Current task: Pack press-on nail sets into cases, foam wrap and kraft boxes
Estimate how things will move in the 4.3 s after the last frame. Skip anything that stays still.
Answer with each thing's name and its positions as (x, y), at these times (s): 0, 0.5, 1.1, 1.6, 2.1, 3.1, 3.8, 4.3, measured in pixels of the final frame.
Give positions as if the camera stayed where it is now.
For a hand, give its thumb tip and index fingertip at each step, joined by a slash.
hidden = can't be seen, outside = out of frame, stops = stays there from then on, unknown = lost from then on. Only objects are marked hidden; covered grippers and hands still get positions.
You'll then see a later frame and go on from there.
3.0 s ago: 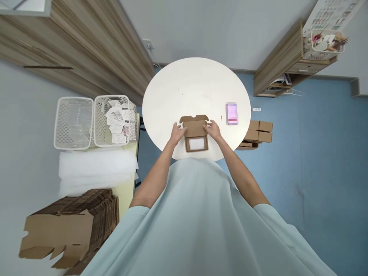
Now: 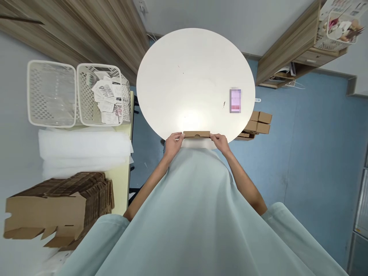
kraft cardboard mailer box: (197, 134) (197, 133) (196, 137) (196, 138) (206, 151) (262, 140) (268, 121) (264, 118)
left hand: (184, 135)/(185, 136) (186, 134)/(184, 129) (187, 136)/(185, 133) (188, 141)/(185, 137) (201, 159)/(198, 155) (262, 143)/(258, 139) (267, 123)/(266, 119) (256, 125)/(254, 123)
right hand: (210, 134)/(209, 138) (209, 132)/(208, 128) (208, 134)/(207, 132) (208, 139)/(207, 137) (218, 159)/(217, 154) (275, 147)/(271, 146) (279, 124)/(275, 124) (270, 127)/(268, 126)

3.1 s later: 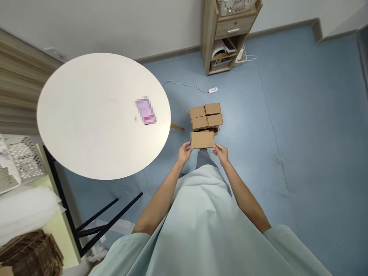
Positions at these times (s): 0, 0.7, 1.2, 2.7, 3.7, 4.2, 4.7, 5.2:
kraft cardboard mailer box: (202, 140) (214, 112) stops
left hand: (194, 146)/(192, 142) (207, 117)/(207, 113) (204, 122)/(203, 119) (66, 220)/(74, 208) outside outside/(5, 174) (4, 171)/(14, 168) outside
right hand: (212, 144)/(213, 143) (224, 113)/(223, 113) (222, 117)/(222, 116) (52, 221)/(74, 205) outside outside outside outside

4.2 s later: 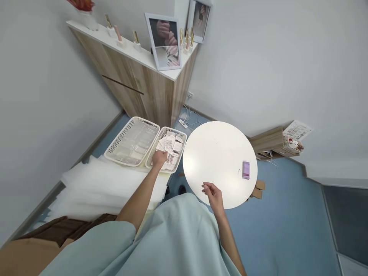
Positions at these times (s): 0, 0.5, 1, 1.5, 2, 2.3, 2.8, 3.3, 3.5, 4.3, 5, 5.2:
card of pink press-on nails: hidden hidden (177, 170) (226, 179) (237, 179) (231, 175) (228, 171) (234, 178) (232, 180) (232, 183) (227, 187) (225, 180)
left hand: (167, 153)/(167, 155) (168, 153)/(168, 153) (179, 163)/(176, 166) (226, 180)/(217, 181) (242, 180)/(237, 167) (237, 175)/(225, 161) (228, 169)/(218, 160) (230, 173)/(225, 166) (231, 175)/(226, 169) (237, 184)/(229, 175) (227, 192)/(232, 176) (225, 189)/(219, 169)
right hand: (205, 185)/(202, 184) (214, 186)/(211, 185) (218, 185)/(213, 184) (231, 183)/(229, 186) (238, 184)/(234, 188) (235, 183)/(232, 183) (234, 178)/(231, 180) (231, 190)/(231, 168) (229, 190)/(230, 171) (226, 188)/(231, 173) (234, 182)/(232, 183) (233, 180)/(230, 181)

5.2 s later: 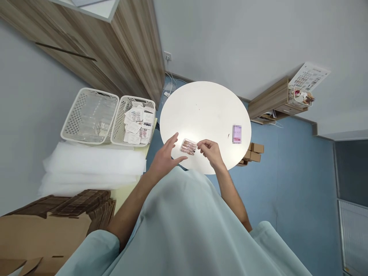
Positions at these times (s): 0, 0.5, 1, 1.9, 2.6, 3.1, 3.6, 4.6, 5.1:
card of pink press-on nails: (189, 146) (180, 146) (177, 149) (172, 148) (174, 149) (173, 149) (176, 147) stops
clear hinged plastic case: hidden hidden hidden hidden hidden (84, 127) (87, 119) (210, 158) (222, 162)
left hand: (188, 156)/(180, 134) (173, 141)/(170, 136) (169, 142)/(167, 138) (100, 136)/(92, 129) (96, 126)/(84, 122) (98, 128)/(78, 120) (103, 123)/(74, 107) (213, 167)/(206, 137) (223, 173)/(218, 141)
right hand: (199, 145)/(197, 147) (185, 151)/(185, 152) (172, 152)/(170, 134) (158, 148)/(157, 130) (155, 151)/(155, 133) (154, 152)/(154, 134) (156, 151)/(160, 131) (209, 170)/(211, 142) (221, 174)/(222, 147)

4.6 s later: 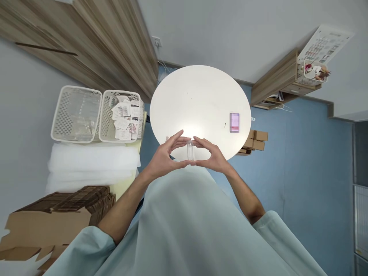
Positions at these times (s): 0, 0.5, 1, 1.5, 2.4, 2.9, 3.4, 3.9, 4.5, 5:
card of pink press-on nails: (169, 140) (169, 140) hidden hidden (169, 142) (171, 142) (189, 132) (187, 144) (182, 151) (176, 157)
clear hinged plastic case: (190, 152) (204, 156) (196, 160) (177, 151) (131, 153) (118, 154) (162, 142) (186, 140) (183, 142) (177, 147)
left hand: (193, 162)/(186, 129) (204, 168)/(198, 133) (189, 172)/(189, 136) (169, 162)/(166, 131) (124, 159)/(120, 144) (112, 160)/(108, 145) (156, 146)/(152, 130) (179, 143)/(175, 126) (176, 147)/(173, 130) (169, 152)/(169, 135)
right hand: (190, 165)/(192, 134) (203, 169)/(204, 139) (204, 170)/(201, 147) (194, 145)/(193, 146) (171, 141)/(173, 136) (172, 143)/(174, 139) (190, 134)/(196, 133) (190, 144)/(194, 140) (185, 149)/(184, 147) (186, 131)/(187, 135)

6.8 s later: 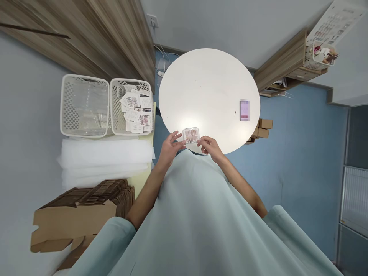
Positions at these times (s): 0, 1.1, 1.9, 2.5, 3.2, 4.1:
card of pink press-on nails: (191, 136) (179, 132) (175, 132) (175, 132) (175, 132) hidden
clear hinged plastic case: (191, 136) (179, 132) (175, 132) (175, 132) (175, 132) hidden
white foam wrap sheet: (106, 151) (106, 151) (106, 151) (106, 151) (94, 156) (158, 122)
left hand: (186, 140)/(179, 130) (175, 135)/(173, 130) unknown
right hand: (197, 141)/(199, 144) (184, 135)/(184, 138) (138, 139)/(143, 141) (130, 148)/(132, 149) (100, 165)/(102, 156) (186, 130)/(191, 133)

